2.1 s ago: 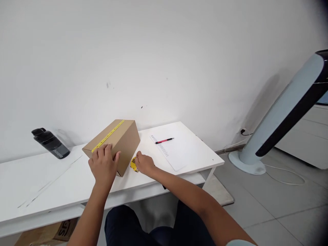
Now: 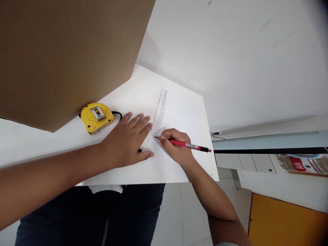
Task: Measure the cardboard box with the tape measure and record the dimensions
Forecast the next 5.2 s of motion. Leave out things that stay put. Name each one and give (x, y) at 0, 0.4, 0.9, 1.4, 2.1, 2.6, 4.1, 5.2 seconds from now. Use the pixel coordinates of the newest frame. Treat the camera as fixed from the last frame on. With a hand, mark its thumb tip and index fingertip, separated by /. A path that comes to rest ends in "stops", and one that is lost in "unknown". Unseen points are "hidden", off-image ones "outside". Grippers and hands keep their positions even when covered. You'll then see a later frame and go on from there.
red and black pen: (183, 144) (183, 145) (184, 145) (183, 145) (184, 145) (186, 145) (186, 124) (174, 135)
left hand: (152, 152)/(151, 126) (152, 152)/(151, 125) (152, 153)/(151, 126) (153, 153)/(152, 126) (153, 153)/(152, 127) (152, 153)/(152, 127) (149, 156)/(147, 129) (177, 148)/(145, 154)
right hand: (161, 137)/(162, 142) (160, 138)/(161, 143) (162, 137)/(163, 143) (161, 139)/(163, 144) (163, 138)/(164, 144) (163, 138)/(165, 144) (184, 123)/(183, 118) (184, 125)/(187, 106)

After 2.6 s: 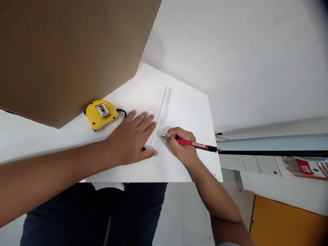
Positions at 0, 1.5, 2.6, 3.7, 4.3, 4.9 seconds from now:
yellow tape measure: (101, 114) (101, 114) (101, 114) (165, 178) (123, 190) (138, 188)
red and black pen: (191, 143) (190, 122) (175, 128) (182, 129) stops
left hand: (155, 151)/(156, 125) (153, 154)/(151, 127) (189, 145)/(152, 151) unknown
right hand: (168, 136)/(169, 142) (189, 122)/(187, 116) (190, 123)/(193, 103) unknown

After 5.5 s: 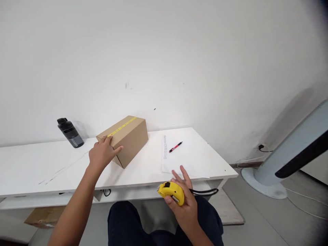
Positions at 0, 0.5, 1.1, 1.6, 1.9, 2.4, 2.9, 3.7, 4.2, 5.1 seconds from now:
cardboard box with yellow tape: (125, 139) (130, 156) (125, 157) (125, 157) (125, 157) (125, 157) (125, 157) (125, 157) (125, 157) (129, 163)
yellow tape measure: (172, 192) (165, 180) (156, 159) (161, 162) (162, 157) (160, 162) (160, 162) (164, 159) (166, 180) (166, 156)
left hand: (121, 146)/(111, 138) (141, 173)/(129, 157) (114, 158)/(118, 156) (101, 160)/(103, 158) (98, 164)/(98, 161) (102, 166)/(103, 161) (104, 164)/(103, 164) (96, 167)/(95, 165) (149, 193)/(149, 188) (110, 174)/(115, 161)
right hand: (167, 194)/(170, 182) (160, 179)/(163, 172) (144, 160)/(147, 154) (147, 168)/(151, 155) (150, 162)/(152, 152) (147, 167)/(149, 156) (148, 167)/(149, 156) (153, 164)/(154, 153) (154, 188)/(152, 169) (166, 151)/(167, 148)

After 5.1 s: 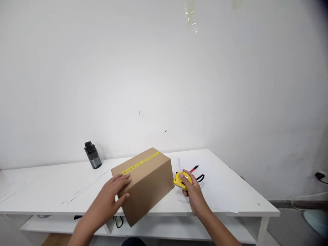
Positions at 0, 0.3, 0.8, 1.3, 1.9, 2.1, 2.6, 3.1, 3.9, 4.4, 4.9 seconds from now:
yellow tape measure: (182, 180) (182, 179) (161, 213) (147, 216) (185, 162) (183, 159) (183, 161) (184, 162) (178, 182) (188, 218) (182, 204)
left hand: (127, 193)/(132, 180) (112, 188)/(117, 177) (141, 224)/(146, 209) (137, 241)/(138, 226) (109, 185)/(109, 182) (112, 182)/(111, 179) (116, 183)/(114, 180) (117, 181)/(114, 178) (135, 204)/(134, 205) (175, 243)/(172, 229) (124, 229)/(125, 213)
right hand: (180, 173)/(182, 170) (181, 171)/(181, 171) (158, 208)/(161, 189) (139, 215)/(146, 193) (184, 158)/(192, 156) (186, 157)/(189, 154) (186, 160)/(188, 155) (187, 162)/(189, 155) (181, 186)/(185, 171) (190, 222)/(190, 201) (179, 197)/(180, 181)

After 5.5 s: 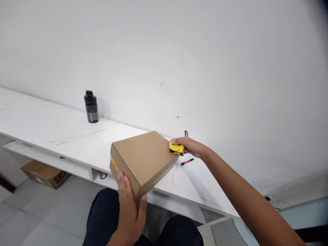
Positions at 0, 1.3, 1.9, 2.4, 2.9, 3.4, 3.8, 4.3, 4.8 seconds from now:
cardboard box with yellow tape: (143, 163) (152, 147) stops
yellow tape measure: (176, 148) (176, 179) (175, 178) (189, 190) (183, 184) (181, 164) (185, 165) stops
left hand: (141, 194)/(126, 178) (117, 149)/(118, 147) (118, 148)/(122, 141) (119, 151)/(131, 144) (129, 156)/(132, 144) (129, 152)/(132, 141) stops
right hand: (171, 142)/(172, 147) (176, 184)/(182, 170) (177, 184)/(183, 166) (188, 200)/(201, 181) (183, 192)/(193, 174) (181, 170)/(185, 155) (186, 171)/(189, 154) (186, 172)/(190, 155) (185, 174)/(190, 157)

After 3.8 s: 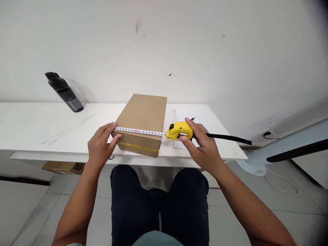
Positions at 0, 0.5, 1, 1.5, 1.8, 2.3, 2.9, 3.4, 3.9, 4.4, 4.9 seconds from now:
yellow tape measure: (180, 131) (179, 132) (179, 134) (185, 145) (179, 177) (184, 175) (167, 115) (168, 112) (178, 118) stops
red and black pen: (191, 120) (191, 120) (191, 120) (191, 120) (191, 120) (191, 120) (191, 120) (184, 126) (194, 124) (189, 126) (188, 128)
left hand: (118, 135)/(116, 124) (117, 134)/(116, 124) (118, 135)/(116, 124) (108, 142)/(112, 138) (162, 181)/(166, 181) (186, 190)/(179, 166) (172, 114)/(169, 114) (172, 110)/(165, 108) (183, 120)/(177, 114) (183, 122)/(178, 115) (183, 123)/(178, 116)
right hand: (181, 137)/(182, 118) (181, 138)/(183, 119) (181, 140)/(184, 121) (187, 152)/(190, 131) (182, 179)/(180, 161) (189, 174)/(182, 164) (207, 115)/(213, 101) (190, 124)/(185, 127) (191, 125)/(180, 136) (176, 129)/(184, 136) (176, 131)/(184, 137)

